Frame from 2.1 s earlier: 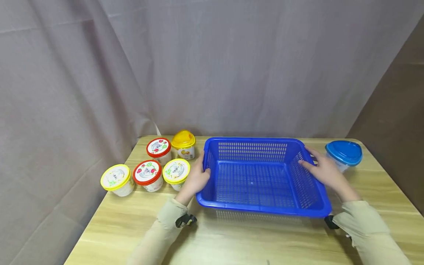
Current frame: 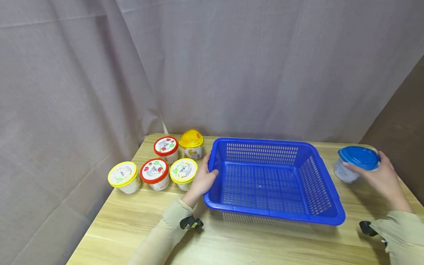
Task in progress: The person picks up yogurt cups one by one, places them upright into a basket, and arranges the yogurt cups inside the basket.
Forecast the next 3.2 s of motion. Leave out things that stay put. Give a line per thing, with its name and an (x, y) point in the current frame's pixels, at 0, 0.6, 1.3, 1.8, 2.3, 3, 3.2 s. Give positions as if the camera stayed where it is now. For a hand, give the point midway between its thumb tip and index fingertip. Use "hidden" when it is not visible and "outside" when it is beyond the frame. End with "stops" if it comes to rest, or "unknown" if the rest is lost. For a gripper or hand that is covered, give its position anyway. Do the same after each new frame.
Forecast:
yogurt cup with blue domed lid: (355, 163) (354, 162) (356, 152) (352, 140) (348, 126) (311, 113) (299, 111)
right hand: (373, 158) (369, 156) (372, 146) unknown

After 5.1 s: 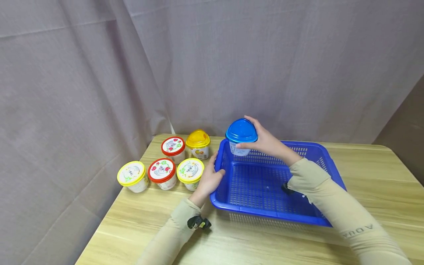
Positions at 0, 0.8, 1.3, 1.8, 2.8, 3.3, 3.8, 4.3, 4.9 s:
yogurt cup with blue domed lid: (241, 136) (236, 150) (236, 157) stops
right hand: (249, 130) (244, 144) (243, 149) (245, 151) (246, 151) (248, 146) (253, 140) (270, 130) (313, 114)

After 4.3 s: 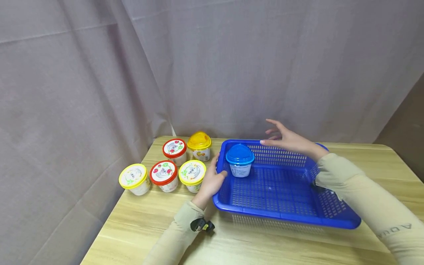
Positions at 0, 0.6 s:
right hand: (272, 130) (313, 114)

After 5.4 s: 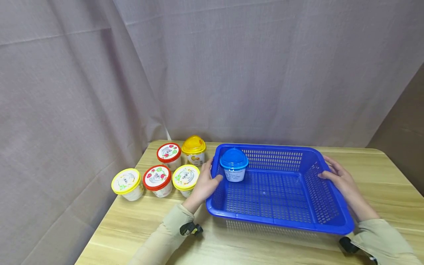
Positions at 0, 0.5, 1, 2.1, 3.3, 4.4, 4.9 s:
left hand: (224, 165) (219, 157) (207, 141) (130, 154) (134, 178) (133, 180) (130, 175)

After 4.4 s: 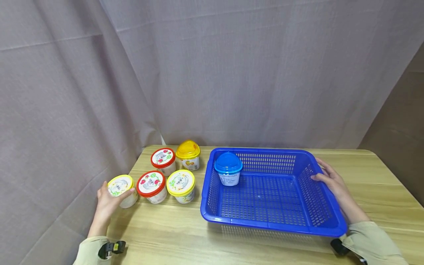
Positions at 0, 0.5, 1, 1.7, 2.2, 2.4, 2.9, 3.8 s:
yogurt cup with flat yellow-rimmed lid: (123, 190) (120, 186) (116, 174) (129, 161) (144, 155) (150, 153) (171, 148) (197, 134)
left hand: (126, 186) (123, 181) (120, 169) (133, 155) (147, 148) (154, 146) (176, 141) (202, 126)

